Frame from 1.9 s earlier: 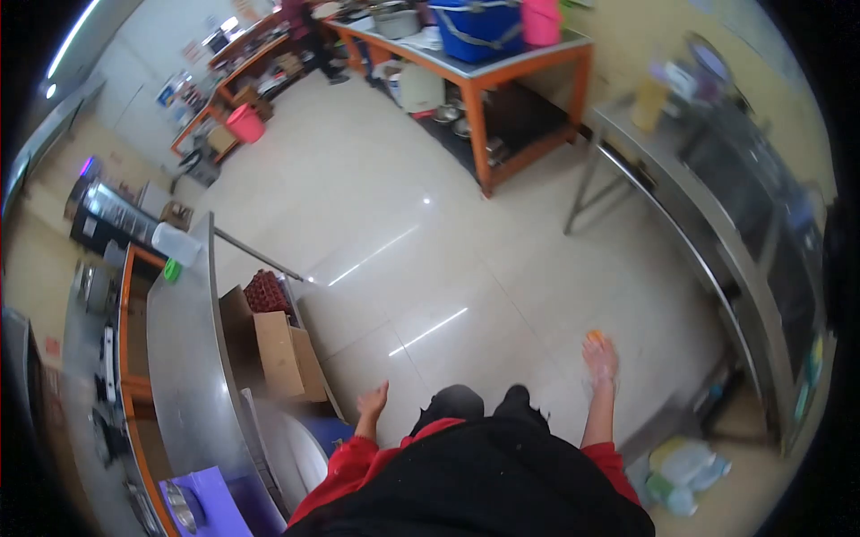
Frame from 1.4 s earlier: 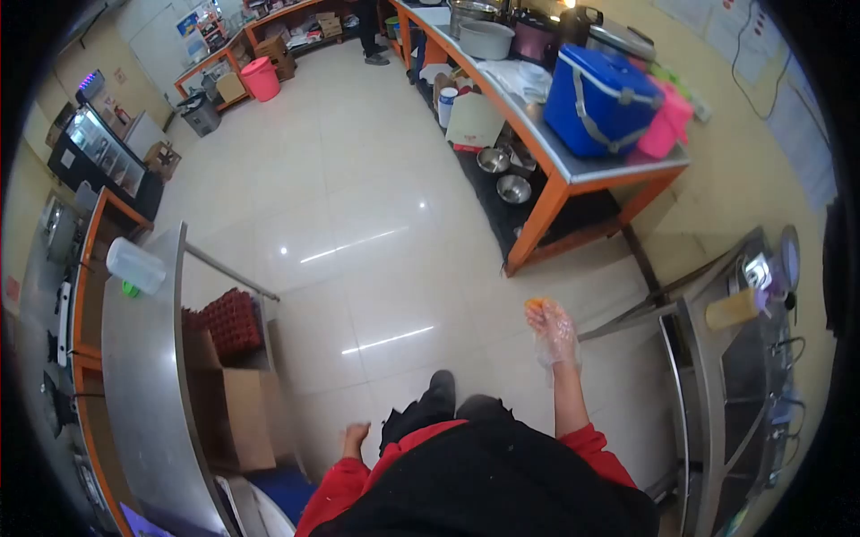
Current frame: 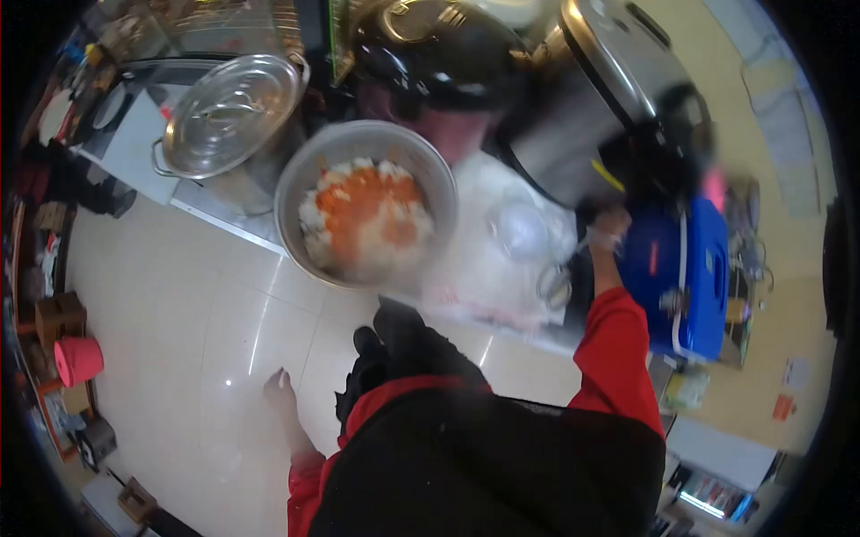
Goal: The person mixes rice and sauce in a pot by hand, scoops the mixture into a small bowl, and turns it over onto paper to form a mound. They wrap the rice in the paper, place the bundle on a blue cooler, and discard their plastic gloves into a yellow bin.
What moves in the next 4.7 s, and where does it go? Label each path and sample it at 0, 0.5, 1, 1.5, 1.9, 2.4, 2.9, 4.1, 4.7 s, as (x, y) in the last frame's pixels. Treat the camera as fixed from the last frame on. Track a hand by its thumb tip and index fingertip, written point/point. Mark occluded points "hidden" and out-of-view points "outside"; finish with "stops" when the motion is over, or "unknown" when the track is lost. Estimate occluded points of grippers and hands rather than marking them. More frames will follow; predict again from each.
white plastic rice paddle: hidden hidden hidden (605, 274) (546, 345) (402, 203) (424, 197) (367, 167) (390, 185)
sliding glass door with brown handle: hidden (219, 21) (219, 21) outside outside (224, 10) stops
left hand: (284, 373)/(278, 370) (294, 405)/(292, 406) (271, 370)/(260, 365) outside outside (328, 294)/(330, 282) (263, 241)/(245, 201) (276, 202)/(277, 177) (276, 201)/(280, 177)
right hand: (598, 214)/(607, 209) (602, 225)/(611, 223) (594, 241)/(598, 237) (617, 283)/(644, 271) (563, 389)/(593, 362) (498, 267)/(452, 127) (425, 185)/(435, 176) (377, 171)/(371, 154) (386, 204)/(368, 184)

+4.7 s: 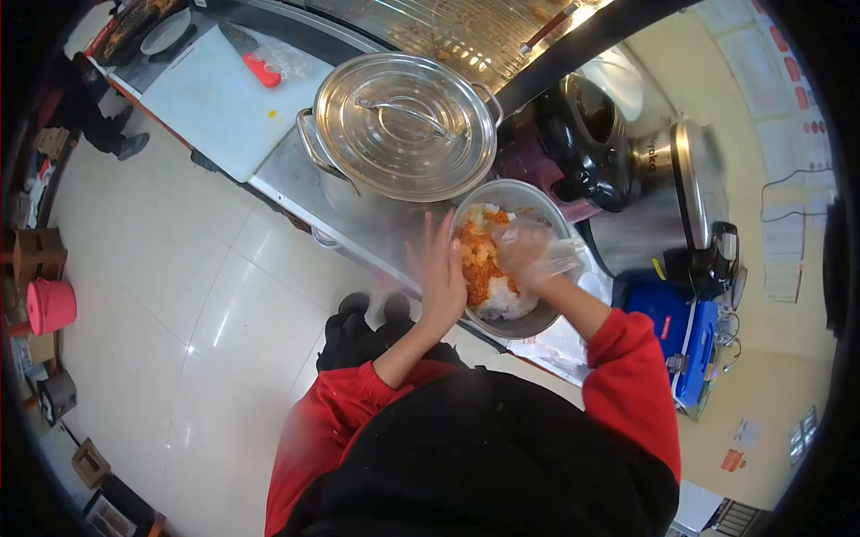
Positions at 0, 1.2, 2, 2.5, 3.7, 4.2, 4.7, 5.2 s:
white plastic rice paddle: (524, 244) (529, 250) (536, 234) (509, 274) (517, 281) (532, 248) (541, 235) (554, 261)
left hand: (457, 245)/(451, 216) (456, 243)/(449, 213) (455, 245)/(448, 213) (459, 250)/(451, 218) (461, 248)/(452, 217) (458, 246)/(451, 216) (459, 245)/(451, 216) (480, 283)/(462, 245)
right hand: (515, 259)/(503, 236) (529, 231)/(526, 212) (543, 236)/(544, 221) (515, 277)/(512, 257) (515, 291)/(508, 279) (516, 239)/(517, 226) (540, 245)/(541, 224) (559, 275)/(563, 250)

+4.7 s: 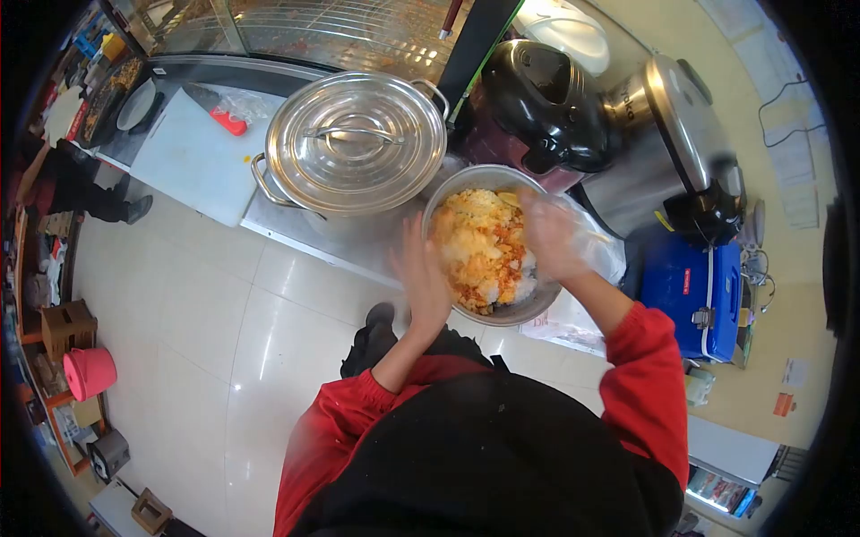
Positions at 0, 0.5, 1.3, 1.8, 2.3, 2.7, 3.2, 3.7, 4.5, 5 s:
white plastic rice paddle: (524, 213) (536, 239) (501, 252) (518, 237) (518, 243) (519, 248) (505, 238) (507, 245) (504, 231) (503, 220)
metal pot of rice and sauce: (493, 246) (503, 249) (514, 250) (509, 251) (512, 252) stops
left hand: (429, 244)/(419, 217) (457, 277)/(432, 244) (443, 227)/(442, 204) (442, 229)/(442, 208) (444, 229)/(444, 207) (443, 229)/(441, 208) (444, 230)/(439, 210) (444, 222)/(445, 208) (449, 211)/(452, 207) (448, 210)/(451, 206)
right hand: (524, 224)/(522, 202) (545, 252)/(544, 225) (510, 249)/(513, 229) (508, 230)/(514, 235) (512, 231)/(516, 235) (504, 239)/(501, 241) (472, 268)/(479, 243) (479, 254)/(468, 238) (500, 228)/(501, 229) (505, 213)/(507, 216)

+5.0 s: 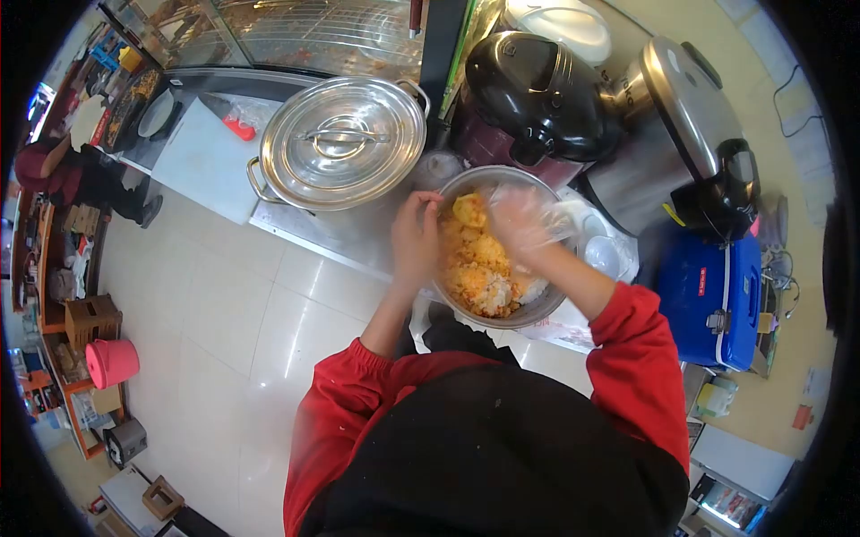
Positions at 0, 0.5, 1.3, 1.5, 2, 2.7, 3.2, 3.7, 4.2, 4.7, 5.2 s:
white plastic rice paddle: (492, 213) (501, 230) (493, 217) (492, 209) (530, 267) (497, 239) (508, 246) (509, 212) (526, 239) (513, 196) (518, 231)
left hand: (432, 204)/(436, 200) (431, 205)/(435, 202) (431, 203)/(435, 201) (431, 201)/(437, 201) (450, 269)/(428, 228) (414, 210)/(418, 194) (432, 197)/(436, 186) (434, 196)/(438, 183) (435, 197)/(441, 185) stops
right hand: (493, 206)/(496, 210) (482, 231)/(488, 229) (478, 215)/(485, 218) (486, 210)/(492, 205) (517, 263)/(517, 257) (507, 250)/(493, 227) (516, 254)/(510, 240) (504, 204)/(510, 203) (511, 228)/(514, 222) (508, 214)/(512, 194) (505, 224)/(505, 209)

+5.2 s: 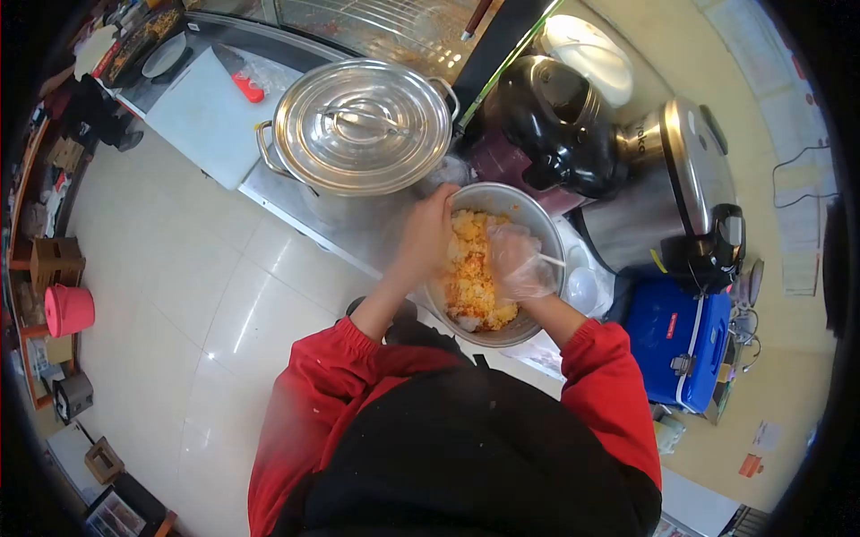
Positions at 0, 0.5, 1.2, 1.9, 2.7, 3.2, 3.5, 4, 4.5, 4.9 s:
white plastic rice paddle: (515, 250) (508, 222) (513, 226) (507, 237) (515, 229) (534, 228) (507, 231) (512, 280) (508, 272) (503, 243)
left hand: (449, 202)/(456, 194) (450, 196)/(456, 188) (450, 201)/(455, 191) (452, 198)/(457, 189) (451, 197)/(458, 187) (451, 198)/(457, 190) (454, 195)/(460, 187) (473, 185)/(485, 180) (483, 181)/(497, 177) (482, 191)/(493, 172)
right hand: (503, 241)/(505, 227) (500, 226)/(509, 219) (515, 228)/(523, 213) (505, 236)/(507, 223) (519, 231)/(524, 228) (521, 223)/(526, 228) (499, 224)/(503, 225) (493, 277)/(494, 267) (505, 268)/(506, 257) (484, 245)/(485, 241)

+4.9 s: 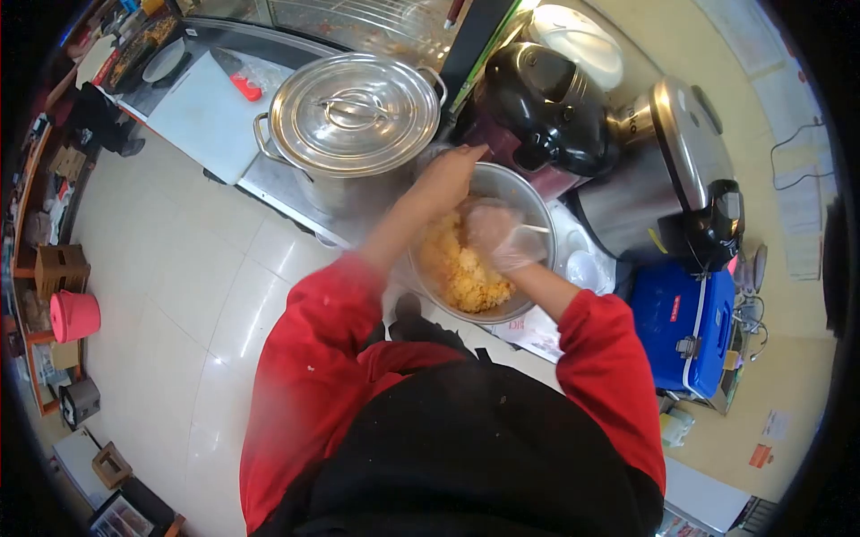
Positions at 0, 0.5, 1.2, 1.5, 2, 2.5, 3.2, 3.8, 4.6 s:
white plastic rice paddle: (499, 226) (483, 214) (476, 212) (514, 216) (482, 250) (502, 233) (499, 213) (499, 264) (491, 232)
left hand: (473, 172)/(483, 154) (420, 217)/(418, 189) (421, 215)/(422, 190) (419, 218)/(422, 188) (418, 203)/(426, 181) (420, 202)/(428, 175) stops
right hand: (479, 229)/(480, 225) (484, 208)/(487, 207) (450, 216)/(461, 210) (495, 209)/(499, 205) (491, 252)/(487, 237) (494, 236)/(506, 229) (484, 206)/(488, 208) (493, 252)/(496, 249) (477, 220)/(478, 212)

